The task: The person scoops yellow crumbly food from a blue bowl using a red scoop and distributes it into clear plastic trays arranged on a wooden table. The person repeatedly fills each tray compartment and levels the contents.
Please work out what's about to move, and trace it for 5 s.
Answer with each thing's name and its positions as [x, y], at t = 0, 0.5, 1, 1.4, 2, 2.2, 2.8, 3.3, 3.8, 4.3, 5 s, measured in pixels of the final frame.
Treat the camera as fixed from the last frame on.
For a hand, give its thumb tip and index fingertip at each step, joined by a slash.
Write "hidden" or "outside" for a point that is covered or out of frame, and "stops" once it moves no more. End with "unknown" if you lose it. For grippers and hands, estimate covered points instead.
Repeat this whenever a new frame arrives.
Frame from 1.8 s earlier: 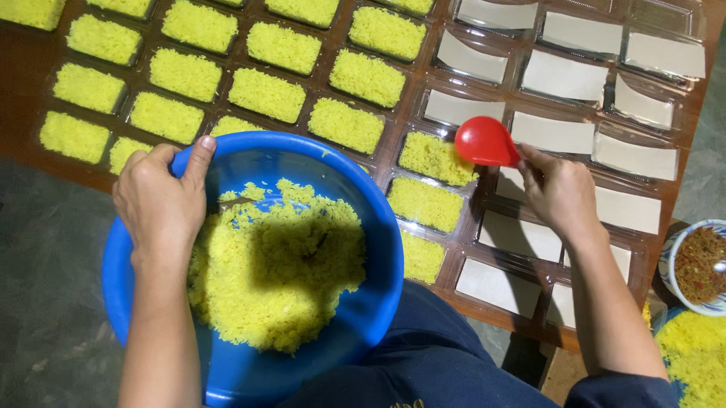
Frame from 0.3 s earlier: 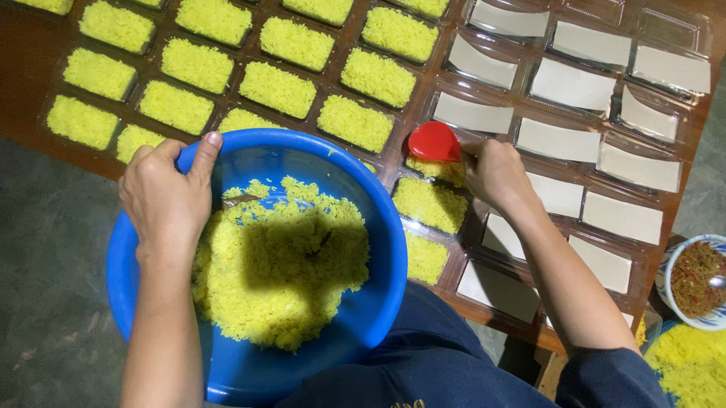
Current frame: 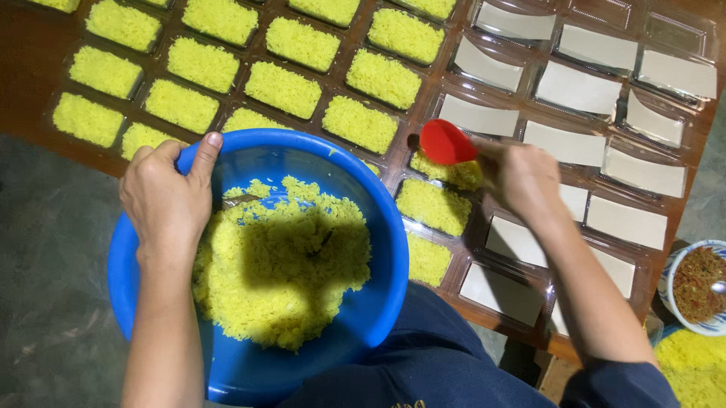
red plastic scoop: [450, 144] [451, 163] [442, 176] [450, 144] [464, 156] [484, 169] [477, 191] [479, 187] [519, 176] [496, 179] [481, 188]
right hand: [483, 156]/[474, 145] [479, 178]/[473, 163] [470, 189]/[465, 178] [476, 160]/[470, 155] [499, 176]/[491, 171] [519, 189]/[512, 178] [506, 213]/[502, 206] [509, 205]/[507, 194] [537, 201]/[538, 194] [513, 207]/[518, 193] [503, 211]/[501, 213]

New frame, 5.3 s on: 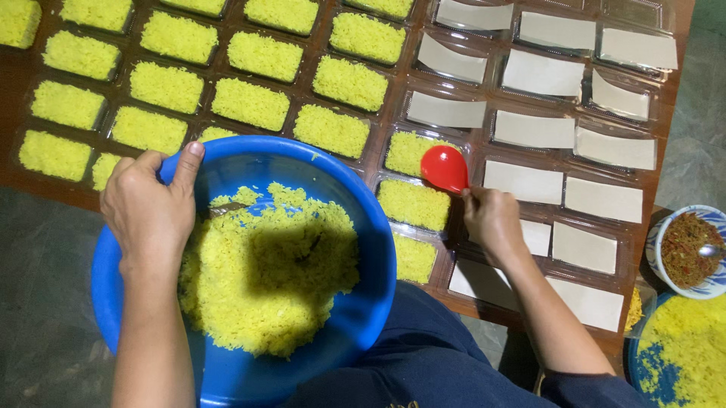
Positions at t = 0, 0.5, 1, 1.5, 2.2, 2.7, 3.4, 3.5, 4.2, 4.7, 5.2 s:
blue plastic bowl: [244, 274] [242, 276] [243, 276] [244, 275] [241, 280] [254, 276] [259, 280] [258, 281] [252, 283] stops
red plastic scoop: [446, 170] [432, 161] [463, 177] [460, 180] [443, 159] [356, 200] [313, 240] [321, 236] [472, 112] [461, 109] [436, 125]
left hand: [201, 150]/[171, 180] [198, 150]/[170, 169] [198, 151]/[171, 171] [200, 151]/[171, 180] [196, 153]/[166, 174] [224, 148]/[189, 150] [235, 149]/[201, 155] [227, 151]/[196, 157] [210, 159]/[182, 168] [212, 159]/[184, 175] [211, 156]/[183, 168]
right hand: [466, 189]/[465, 198] [453, 173]/[453, 181] [495, 190]/[491, 175] [490, 197]/[488, 180] [466, 187]/[470, 173] [421, 221]/[405, 200] [339, 255]/[343, 245] [356, 251]/[357, 240] [498, 134]/[503, 128] [482, 130]/[485, 117] [460, 130]/[462, 129]

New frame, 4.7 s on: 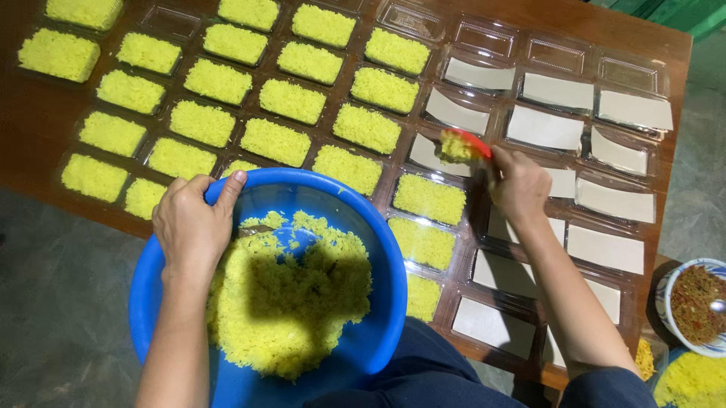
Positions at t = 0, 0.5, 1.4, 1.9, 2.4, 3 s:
red plastic scoop: [471, 143] [447, 156] [292, 264] [323, 265] [416, 217] [454, 145]
left hand: [243, 177]/[214, 191] [243, 175]/[215, 184] [262, 164]/[231, 176] [259, 166]/[231, 175] [254, 167]/[225, 171] [250, 169]/[218, 173]
right hand: [490, 162]/[493, 150] [470, 161]/[472, 160] [311, 275]/[315, 268] [352, 277]/[354, 272] [455, 237]/[446, 232] [473, 155]/[478, 155]

